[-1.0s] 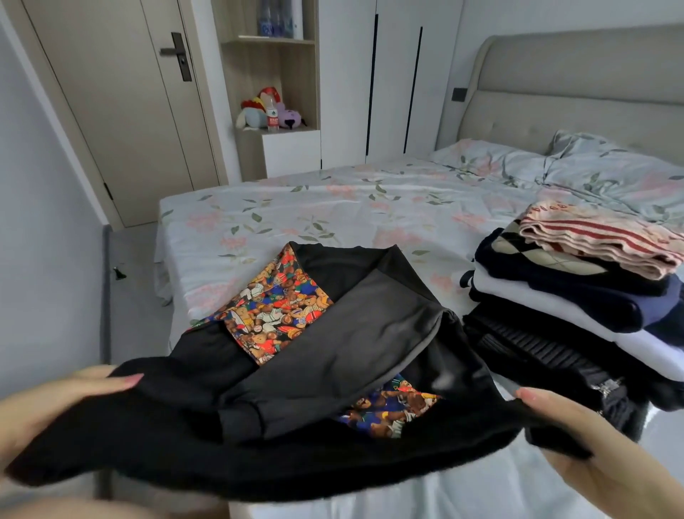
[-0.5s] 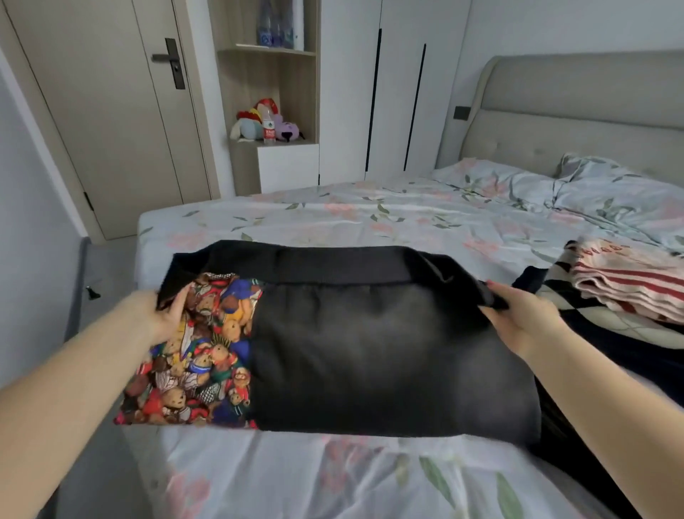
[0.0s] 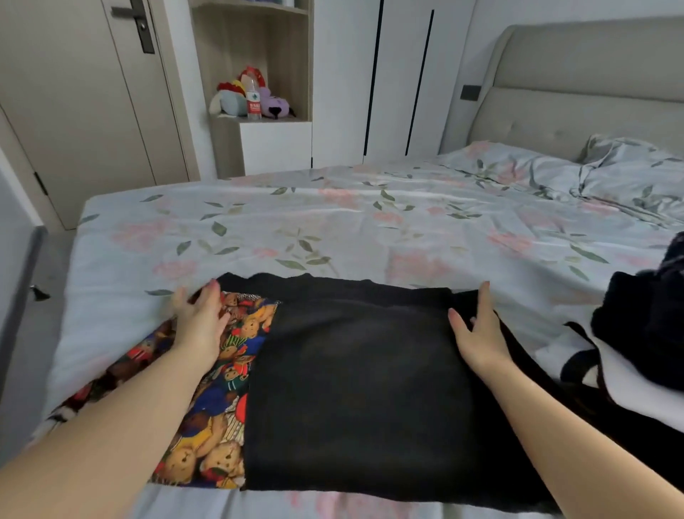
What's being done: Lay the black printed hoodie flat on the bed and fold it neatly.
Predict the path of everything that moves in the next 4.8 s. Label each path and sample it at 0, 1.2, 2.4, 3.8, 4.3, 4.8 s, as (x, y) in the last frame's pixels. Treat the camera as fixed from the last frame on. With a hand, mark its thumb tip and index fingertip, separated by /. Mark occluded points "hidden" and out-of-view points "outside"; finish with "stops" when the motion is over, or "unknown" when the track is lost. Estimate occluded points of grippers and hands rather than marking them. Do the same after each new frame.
black hoodie with teddy bear print: (342, 391) (343, 385) (341, 401) (272, 427) (280, 451) (290, 483)
left hand: (215, 280)/(197, 283) (239, 276)/(227, 260) (248, 503)/outside (47, 360)/(141, 272) unknown
right hand: (450, 307)/(483, 282) (466, 294)/(477, 283) (369, 430)/(378, 380) (509, 298)/(443, 336) unknown

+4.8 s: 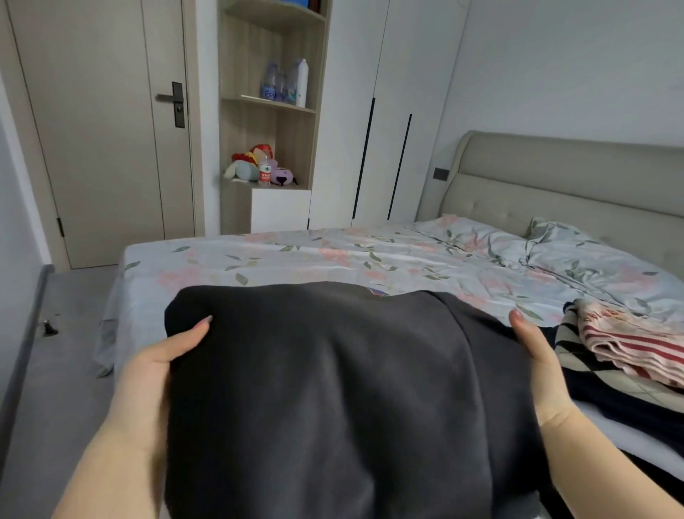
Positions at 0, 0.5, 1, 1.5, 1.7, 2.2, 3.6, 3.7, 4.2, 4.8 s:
black hoodie with teddy bear print: (353, 408) (365, 416) (380, 397) (398, 283) (389, 455) (398, 451) (384, 453) (385, 455) (383, 453) (379, 451)

